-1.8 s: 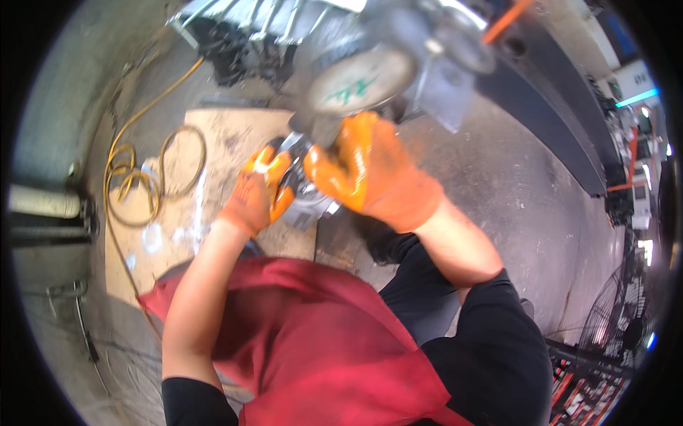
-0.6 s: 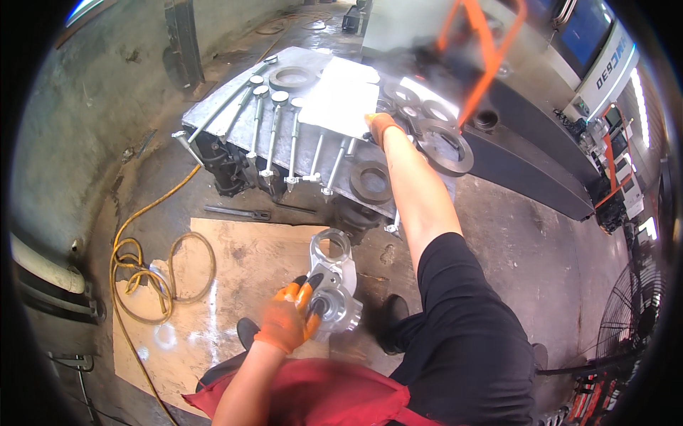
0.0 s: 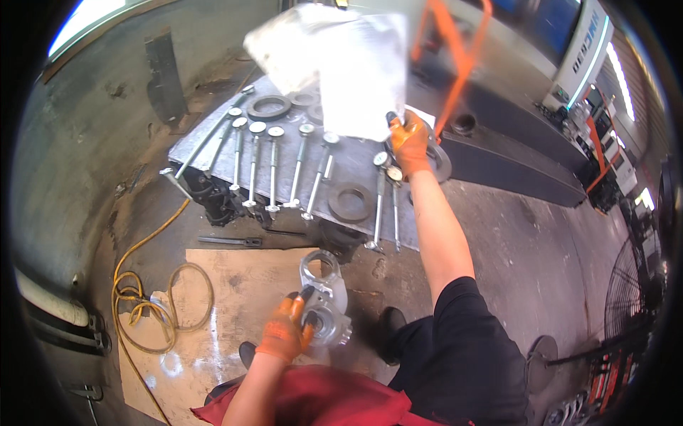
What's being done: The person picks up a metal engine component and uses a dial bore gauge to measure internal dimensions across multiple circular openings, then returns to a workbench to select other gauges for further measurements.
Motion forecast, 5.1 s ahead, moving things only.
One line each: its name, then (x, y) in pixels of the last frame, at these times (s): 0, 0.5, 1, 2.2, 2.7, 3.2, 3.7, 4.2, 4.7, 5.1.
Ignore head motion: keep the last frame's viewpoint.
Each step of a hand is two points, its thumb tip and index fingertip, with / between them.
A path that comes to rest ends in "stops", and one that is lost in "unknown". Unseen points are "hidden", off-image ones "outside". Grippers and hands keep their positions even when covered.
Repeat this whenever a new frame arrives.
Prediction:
cast aluminium engine housing: (323, 301) (324, 302) (323, 303) (258, 316) (265, 319) (259, 318) (264, 323) stops
white paper sheets: (341, 66) (428, 124) (413, 133) stops
dial bore gauge with white dial: (320, 176) (320, 176) (320, 176) (320, 176) (320, 176) (320, 176) (320, 176) (317, 187) (319, 186) (334, 319)
left hand: (311, 326)/(303, 300) (304, 319)/(302, 289) (305, 309)/(296, 288) (254, 323)/(239, 319) (244, 324)/(226, 304) (242, 307)/(228, 286) (239, 282)/(222, 260) (250, 268)/(240, 250) (245, 281)/(234, 265) (225, 312)/(210, 296)
right hand: (395, 121)/(398, 117) (439, 140)/(433, 144) (415, 174)/(417, 177) (263, 305)/(259, 283) (327, 163)/(339, 156) (226, 133)/(242, 132) (314, 149)/(324, 147) (325, 168)/(332, 167) (327, 166)/(335, 164) (351, 276)/(350, 254)

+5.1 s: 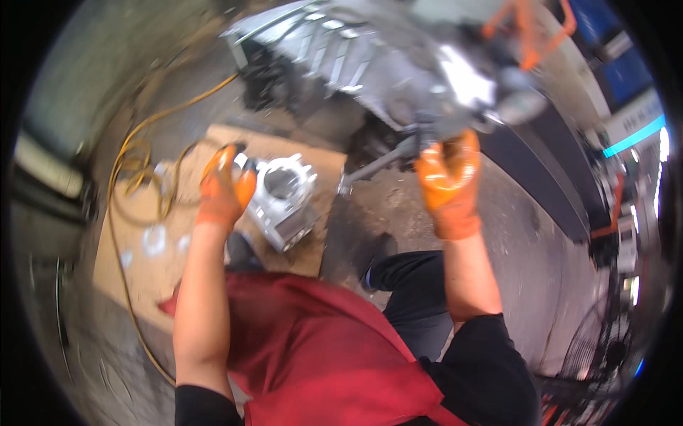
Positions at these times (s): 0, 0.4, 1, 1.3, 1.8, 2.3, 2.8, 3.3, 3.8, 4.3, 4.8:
cast aluminium engine housing: (277, 197) (273, 197) (274, 193) (272, 188) (270, 192) (273, 201) (269, 196) (268, 189) (267, 185) (269, 190) (266, 181)
dial bore gauge with white dial: (427, 141) (351, 160) (318, 167) (311, 182) (308, 179) (290, 175) (289, 160) (305, 174) (314, 183) (315, 177) (335, 188)
left hand: (251, 168)/(240, 149) (247, 186)/(234, 165) (253, 193)/(248, 173) (251, 190)/(244, 171) (253, 185)/(248, 174) (256, 185)/(252, 171) (256, 187)/(247, 172) (255, 198)/(247, 174) (253, 195)/(246, 172) (251, 194)/(243, 170) (239, 207)/(237, 176)
right hand: (422, 139)/(426, 122) (338, 169)/(336, 149) (303, 193)/(299, 169) (303, 203)/(302, 174) (300, 199)/(295, 182) (290, 188)/(289, 177) (288, 186)/(286, 175) (296, 195)/(293, 174) (306, 191)/(298, 176) (310, 192)/(303, 177) (318, 204)/(311, 186)

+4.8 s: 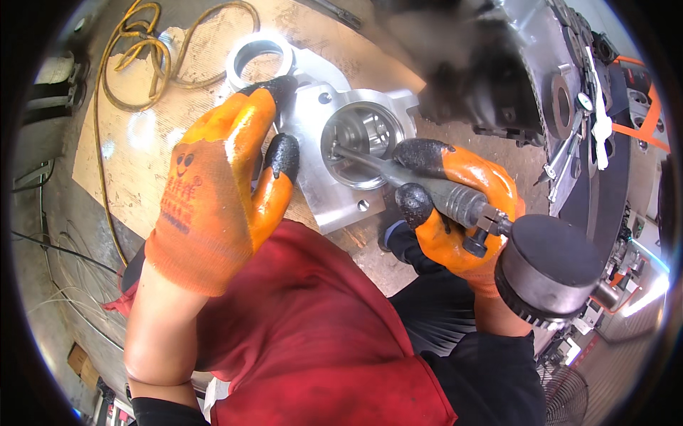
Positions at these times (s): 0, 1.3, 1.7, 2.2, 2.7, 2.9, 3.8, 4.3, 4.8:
cast aluminium engine housing: (333, 133) (355, 198) (364, 192) (365, 191) (362, 197) (362, 197) (344, 192) (241, 180) (219, 173)
dial bore gauge with white dial: (454, 200) (416, 133) (406, 135) (410, 140) (452, 165) (521, 248) (568, 260) (456, 230) (387, 209)
left hand: (257, 161)/(266, 100) (265, 142)/(266, 84) (260, 139)/(257, 84) (261, 139)/(257, 83) (246, 140)/(249, 75) (223, 193)/(232, 111) (328, 172)/(310, 131) (166, 191)/(151, 170) (173, 203)/(153, 177)
right hand: (413, 210)/(419, 177) (381, 167)/(388, 133) (383, 177)/(387, 145) (382, 174)/(387, 138) (401, 193)/(413, 167) (461, 252)/(507, 242) (585, 272)/(586, 253) (483, 231)/(473, 196) (415, 205)/(407, 163)

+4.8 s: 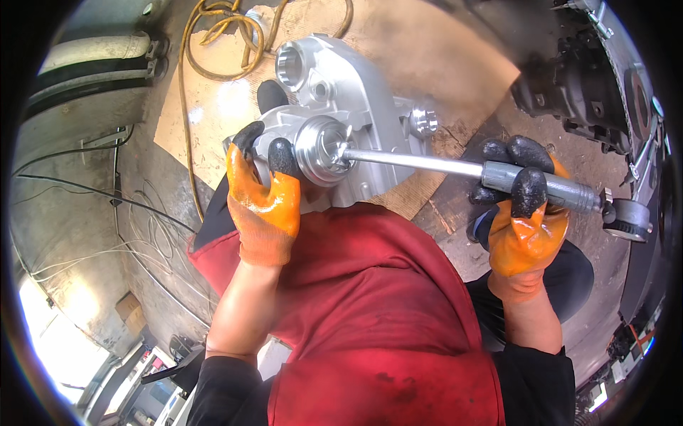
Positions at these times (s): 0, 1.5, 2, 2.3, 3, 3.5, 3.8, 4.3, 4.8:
cast aluminium engine housing: (341, 122) (328, 127) (323, 125) (322, 129) (329, 124) (327, 125) (325, 126) (338, 120) (325, 120)
dial bore gauge with white dial: (502, 178) (487, 168) (498, 171) (495, 169) (487, 168) (493, 168) stops
right hand: (530, 175)/(519, 137) (551, 166)/(536, 140) (569, 162)/(540, 136) (565, 156)/(538, 133) (561, 158)/(531, 135) (562, 152)/(535, 133) (566, 154)/(535, 135) (552, 155)/(520, 130) (561, 153)/(535, 132)

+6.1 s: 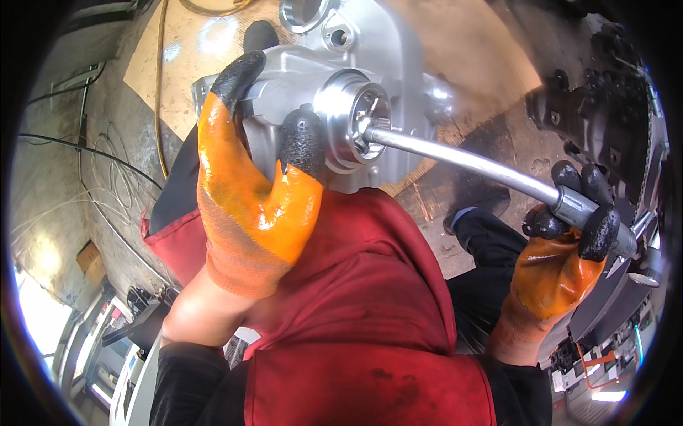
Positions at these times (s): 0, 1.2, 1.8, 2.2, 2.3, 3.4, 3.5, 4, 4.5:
cast aluminium engine housing: (347, 98) (351, 82) (364, 79) (448, 102) (448, 96) (455, 118) stops
dial bore gauge with white dial: (539, 192) (594, 221) (605, 260) (622, 329) (622, 323) hidden hidden hidden hidden
left hand: (299, 124)/(264, 62) (260, 128)/(226, 65) (287, 127)/(259, 62) (488, 141)/(479, 43) (510, 140)/(500, 45) unknown
right hand: (615, 218)/(585, 172) (549, 192)/(555, 166) (573, 228)/(579, 192) (630, 297)/(638, 278) (630, 294)/(636, 274) (609, 284)/(624, 274) (605, 287)/(622, 274) (602, 304)/(620, 280) (600, 293)/(615, 266)

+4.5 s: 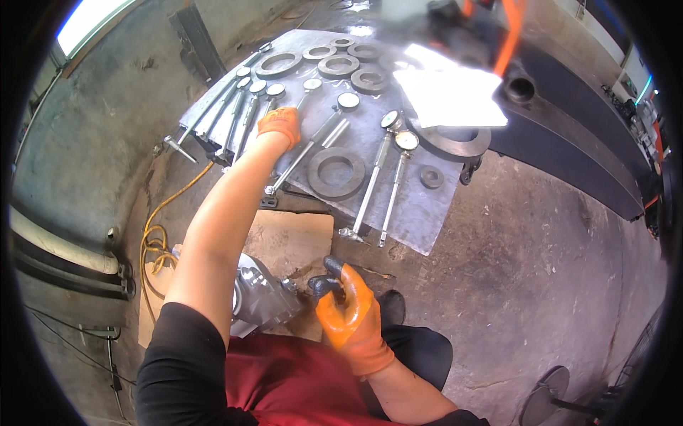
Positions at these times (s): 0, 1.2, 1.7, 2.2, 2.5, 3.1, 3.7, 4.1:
cast aluminium engine housing: (259, 295) (259, 295) (259, 295) (238, 291) (236, 292) (226, 286) stops
dial bore gauge with cream, green-marked dial: (297, 112) (270, 285) (279, 336) (276, 344) (270, 345) (314, 326) (303, 287) (252, 286)
left hand: (293, 130)/(288, 124) (267, 325)/(260, 294) (232, 337)/(230, 317) (208, 317)/(221, 294) (211, 314)/(214, 306) (203, 273)/(184, 261) (195, 266)/(178, 263) (182, 258)/(171, 262)
right hand: (322, 291)/(328, 264) (279, 317)/(280, 276) (273, 329)/(277, 320) (272, 347)/(280, 338) (272, 347)/(272, 332) (309, 309)/(310, 296) (324, 278)/(322, 265) (270, 277)/(275, 263)

